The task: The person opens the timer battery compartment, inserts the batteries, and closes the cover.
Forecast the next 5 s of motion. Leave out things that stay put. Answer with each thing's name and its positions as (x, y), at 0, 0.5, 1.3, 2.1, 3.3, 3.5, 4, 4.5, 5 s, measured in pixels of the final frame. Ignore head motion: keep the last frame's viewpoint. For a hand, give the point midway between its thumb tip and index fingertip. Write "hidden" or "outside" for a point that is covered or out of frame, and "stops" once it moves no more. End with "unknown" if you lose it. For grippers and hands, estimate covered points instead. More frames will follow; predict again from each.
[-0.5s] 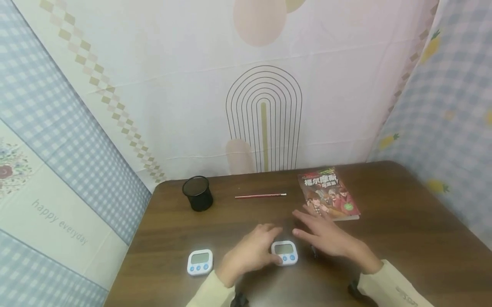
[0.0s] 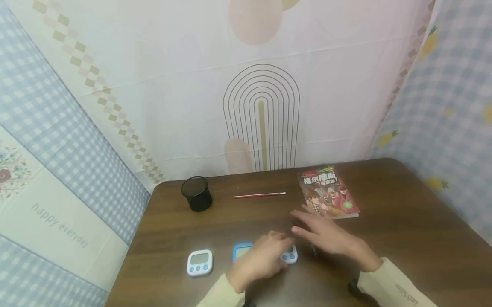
white digital timer: (289, 254) (290, 254) (290, 242) (289, 227) (294, 224) (295, 223) (292, 222) stops
left hand: (292, 255) (296, 259) (296, 240) (295, 227) (295, 220) (290, 219) (289, 217) stops

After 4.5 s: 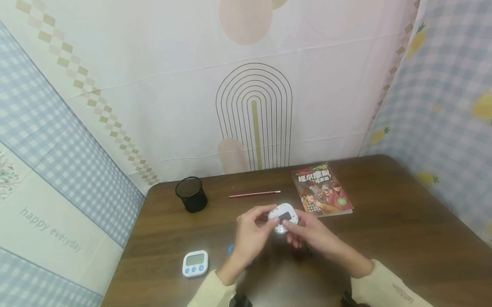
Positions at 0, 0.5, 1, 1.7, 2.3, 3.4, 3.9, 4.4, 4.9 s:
right hand: (284, 223) (284, 225) (284, 226) (284, 227) (283, 227) (284, 225) (288, 225) (287, 232) (286, 234)

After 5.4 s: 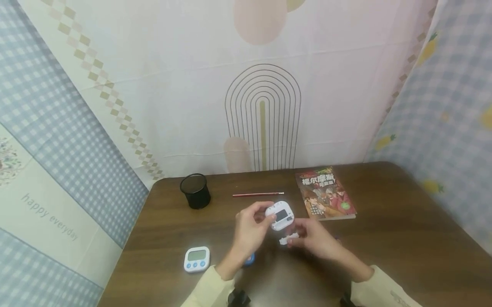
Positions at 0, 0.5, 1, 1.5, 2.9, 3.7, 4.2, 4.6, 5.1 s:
white battery cover: (288, 239) (287, 245) (289, 251) (290, 254) stops
small black battery: hidden hidden hidden hidden (311, 250) (311, 251) (305, 239) (301, 229) (296, 217)
right hand: (288, 238) (288, 243) (289, 250) (291, 252) (307, 242) (308, 245) (309, 244) (300, 232) (295, 218)

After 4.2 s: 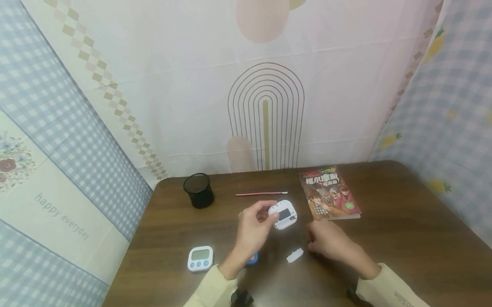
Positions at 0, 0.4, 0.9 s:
small black battery: (309, 239) (305, 229) (299, 217)
right hand: (312, 244) (303, 232) (298, 218)

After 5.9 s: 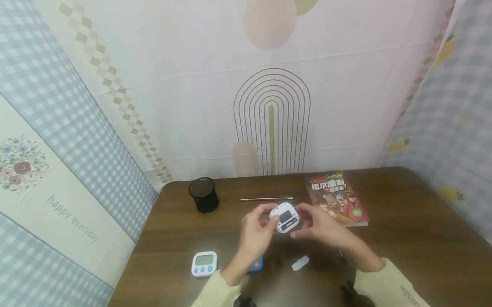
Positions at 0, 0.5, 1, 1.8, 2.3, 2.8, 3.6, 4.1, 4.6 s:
white battery cover: (300, 263) (300, 263) (299, 264) (299, 263) (297, 260) (292, 243) (293, 230) (292, 224) (289, 224)
right hand: (291, 223) (296, 242) (301, 258) (305, 261) (304, 259) (294, 244) (297, 230) (297, 221) (294, 219)

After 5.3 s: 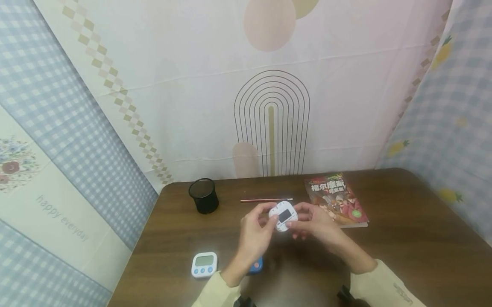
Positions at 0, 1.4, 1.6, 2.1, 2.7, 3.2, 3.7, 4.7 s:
left hand: (279, 210) (278, 210) (278, 210) (279, 211) (279, 211) (283, 211) (288, 212) (292, 214)
right hand: (289, 219) (289, 217) (288, 217) (288, 218) (287, 214) (292, 208) (290, 209) (292, 214)

